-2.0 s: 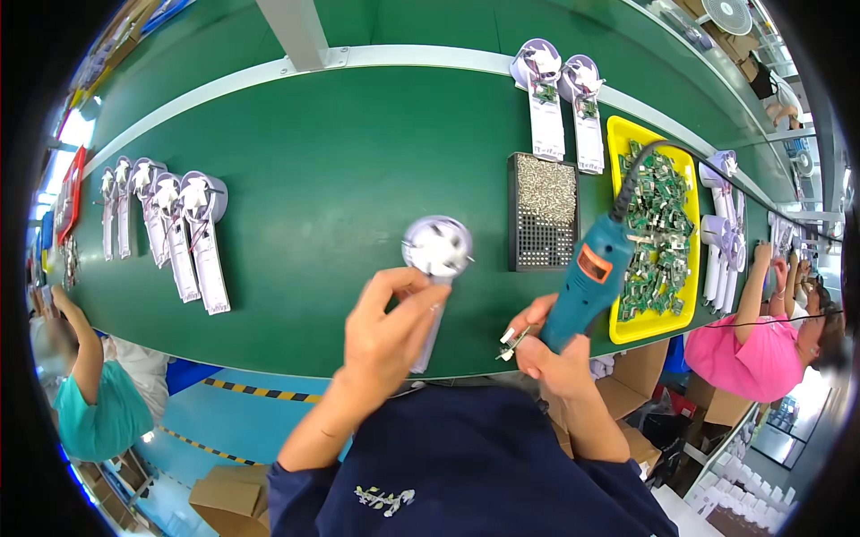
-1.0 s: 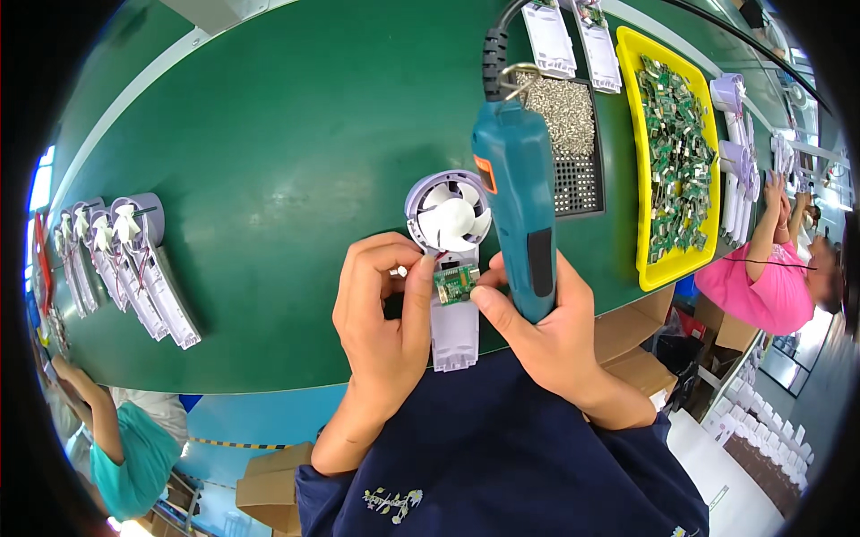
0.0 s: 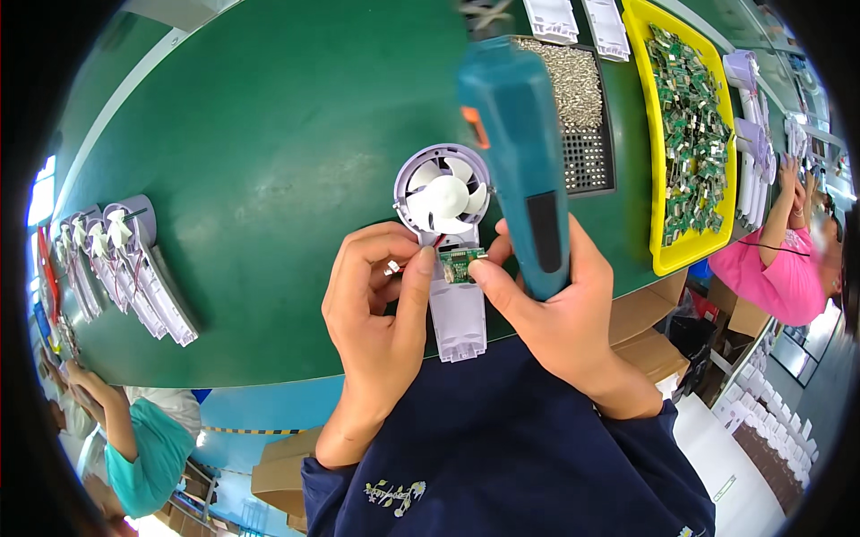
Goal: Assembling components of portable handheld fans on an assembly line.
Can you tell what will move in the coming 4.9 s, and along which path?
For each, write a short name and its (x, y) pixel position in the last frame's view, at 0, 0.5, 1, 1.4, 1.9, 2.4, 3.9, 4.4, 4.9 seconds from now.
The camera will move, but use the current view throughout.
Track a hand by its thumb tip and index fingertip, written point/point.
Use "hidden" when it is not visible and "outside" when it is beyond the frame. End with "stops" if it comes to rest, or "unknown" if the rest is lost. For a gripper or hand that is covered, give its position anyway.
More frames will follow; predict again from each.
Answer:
teal electric screwdriver: (521, 172) (520, 166) (513, 155) (506, 155) (500, 160) (500, 161) (763, 178) (742, 189) (753, 235)
lilac handheld fan housing: (450, 244) (450, 244) (450, 237) (444, 239) (441, 239) (443, 240) (465, 188) (463, 196) (450, 218)
small green circuit board: (461, 264) (455, 258) (455, 251) (449, 256) (449, 253) (451, 254) (477, 203) (475, 213) (458, 233)
left hand: (425, 254)/(412, 248) (423, 251)/(410, 243) (430, 257)/(432, 234) (427, 260)/(421, 238) (422, 257)/(410, 238) (425, 257)/(413, 248) (465, 230)/(459, 191) (461, 237)/(455, 200) (450, 256)/(446, 219)
right hand: (478, 266)/(503, 229) (471, 258)/(497, 223) (468, 245)/(493, 217) (461, 245)/(485, 215) (460, 252)/(483, 217) (457, 253)/(484, 223) (805, 289)/(740, 127) (781, 293)/(698, 127) (782, 350)/(723, 173)

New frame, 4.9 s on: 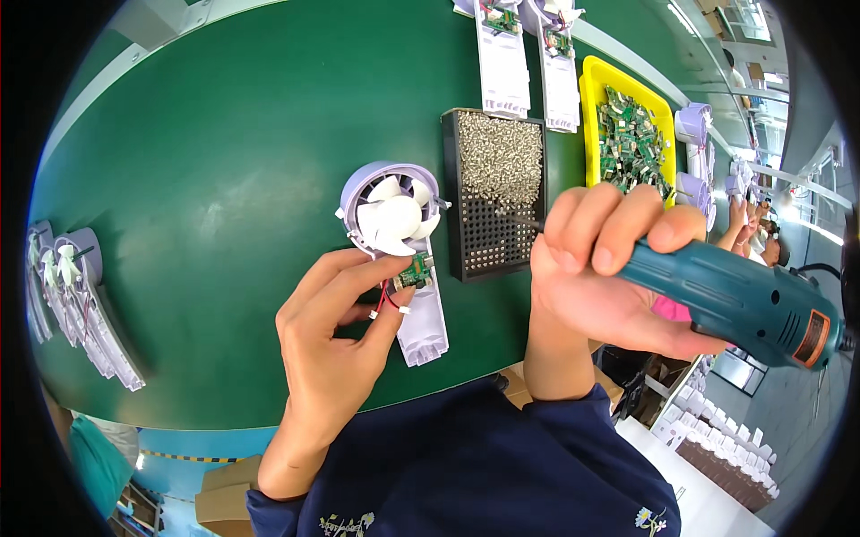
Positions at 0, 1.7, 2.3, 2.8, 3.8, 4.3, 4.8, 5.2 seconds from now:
teal electric screwdriver: (692, 282) (614, 395) (675, 244) (561, 156) (509, 147) (511, 153) (590, 160) (573, 166)
lilac handheld fan housing: (403, 258) (424, 234) (425, 231) (414, 233) (411, 228) (409, 226) (401, 150) (451, 123)
small green circuit board: (411, 273) (429, 248) (432, 247) (425, 251) (420, 246) (417, 243) (401, 195) (386, 151)
left hand: (402, 294)/(400, 259) (416, 269)/(420, 231) (419, 265)/(422, 227) (409, 276)/(405, 224) unknown
right hand: (718, 368)/(672, 238) (651, 445)/(587, 331) (712, 312)/(633, 220) (470, 247)/(466, 201) (457, 234)/(464, 227) (457, 234)/(461, 222) (544, 198)/(532, 193) (536, 204)/(523, 200)

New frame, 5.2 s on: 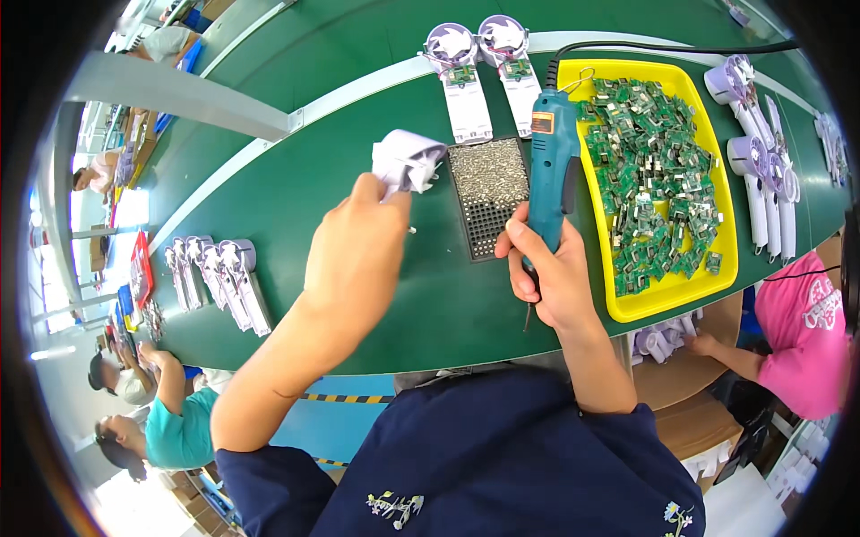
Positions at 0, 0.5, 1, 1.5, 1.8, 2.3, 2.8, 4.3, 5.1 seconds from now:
teal electric screwdriver: (551, 183) (552, 188) (559, 187) (564, 189) (565, 190) (566, 186) (567, 189) (653, 77) (523, 147)
lilac handheld fan housing: (400, 181) (352, 178) (397, 104) (421, 115) stops
small green circuit board: (369, 203) (353, 178) (397, 100) (421, 111) stops
lilac handheld fan housing: (246, 283) (246, 283) (246, 283) (246, 283) (246, 283) (246, 283) (246, 283) (311, 270) (401, 288)
left hand: (384, 228)/(392, 216) (352, 195)/(347, 165) (395, 116)/(392, 92) (408, 138)/(403, 99) (369, 251)/(353, 214) (429, 256)/(424, 236) (452, 250)/(450, 238) (306, 274)/(304, 267) (382, 282)/(391, 285)
right hand: (514, 222)/(515, 222) (514, 230)/(514, 224) (522, 229)/(520, 225) (527, 227)/(525, 224) (528, 227)/(525, 223) (527, 222)/(526, 220) (528, 224)/(527, 222) (647, 130)/(660, 116) (513, 234)/(520, 189)

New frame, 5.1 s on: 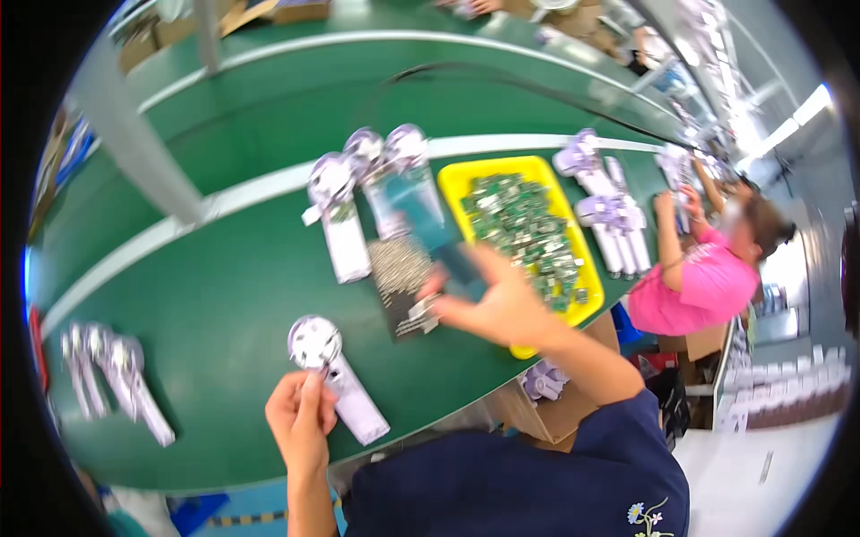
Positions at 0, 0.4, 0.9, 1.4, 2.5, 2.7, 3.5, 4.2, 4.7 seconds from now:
teal electric screwdriver: (437, 239) (292, 365) (300, 366) (305, 361) (364, 324) (357, 324) (348, 328) (319, 343) (394, 278)
lilac handheld fan housing: (336, 376) (336, 383) (335, 377) (335, 386) (337, 373) (338, 375) (337, 376) (329, 392) (342, 374)
small green circuit board: (422, 313) hidden hidden hidden (352, 376) (350, 380) (345, 382) (325, 396) (345, 377)
left hand: (313, 375)/(321, 377) (328, 384)/(327, 383) (311, 373)/(320, 372) (315, 381)/(321, 378) (329, 379)/(324, 371) (333, 383)/(327, 373) (329, 386)/(323, 379) (334, 405)/(321, 383) (346, 392)/(335, 373)
right hand: (438, 306)/(435, 272) (338, 381)/(316, 340) (337, 396)/(329, 349) (340, 390)/(335, 347) (363, 377)/(371, 348) (357, 377)/(367, 353) (349, 380)/(359, 359) (334, 382)/(351, 357) (405, 338)/(396, 329)

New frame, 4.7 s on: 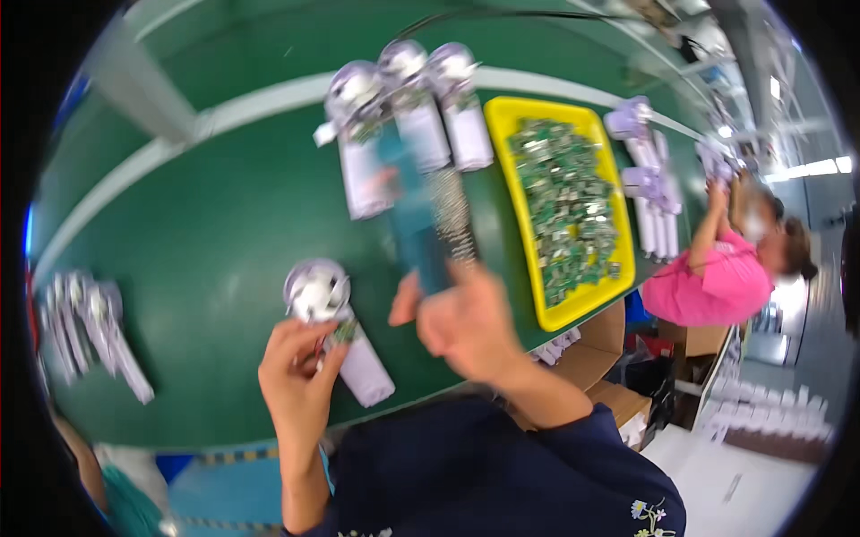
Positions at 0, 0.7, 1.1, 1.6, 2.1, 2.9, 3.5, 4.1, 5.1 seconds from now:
teal electric screwdriver: (417, 222) (550, 257) (499, 276) (498, 280) (499, 269) (493, 344) (466, 388) (588, 308) (559, 273)
lilac handheld fan housing: (339, 329) (361, 301) (360, 301) (362, 301) (361, 301) (359, 301) (361, 303) (347, 314) (287, 171)
small green circuit board: (341, 332) (365, 308) (364, 310) (369, 307) (367, 309) (362, 311) (364, 310) (349, 318) (289, 164)
left hand: (341, 349)/(330, 327) (370, 331)/(364, 304) (383, 329)/(367, 306) (376, 322)/(367, 306) unknown
right hand: (424, 299)/(410, 284) (623, 294)/(523, 244) (576, 324)/(465, 254) (578, 331)/(467, 259) (595, 315)/(456, 249) (539, 404)/(459, 325) (485, 447)/(410, 359) (608, 344)/(524, 311) (580, 288)/(524, 274)

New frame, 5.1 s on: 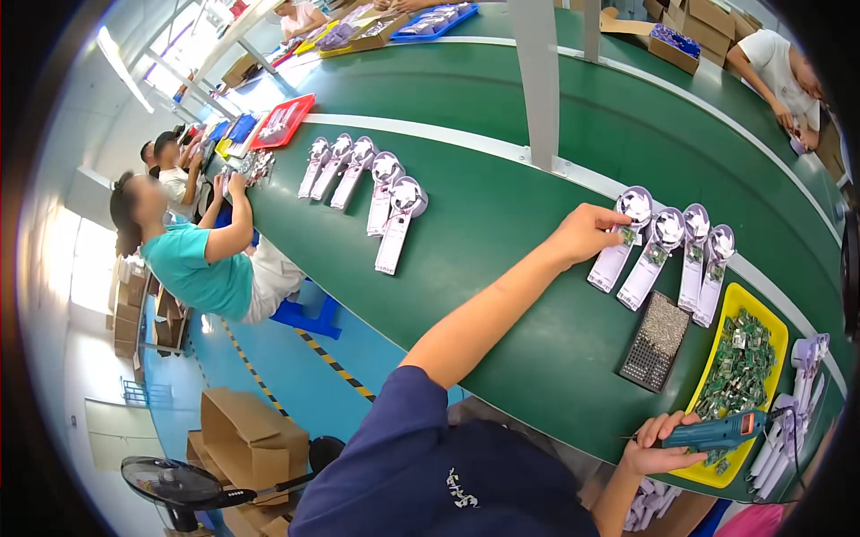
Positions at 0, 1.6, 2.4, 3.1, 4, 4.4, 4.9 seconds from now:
teal electric screwdriver: (705, 434) (737, 379) (577, 342) (614, 333) (620, 333) (624, 332) (709, 392)
lilac handheld fan housing: (399, 223) (552, 338) (548, 344) (556, 342) (568, 348) stops
small green circuit board: hidden (690, 390) (563, 363) (554, 349) (568, 360) stops
left hand: (618, 241)/(623, 222) (537, 359)/(539, 344) (534, 334)/(534, 327) (543, 340)/(550, 331) (553, 355)/(558, 344) (555, 363)/(563, 348) (556, 370)/(565, 348)
right hand: (707, 455)/(687, 417) (686, 406)/(703, 393) (570, 381)/(582, 355) (572, 361)/(589, 352) (569, 363)/(589, 355) (572, 360)/(591, 354) (712, 425)/(674, 386)

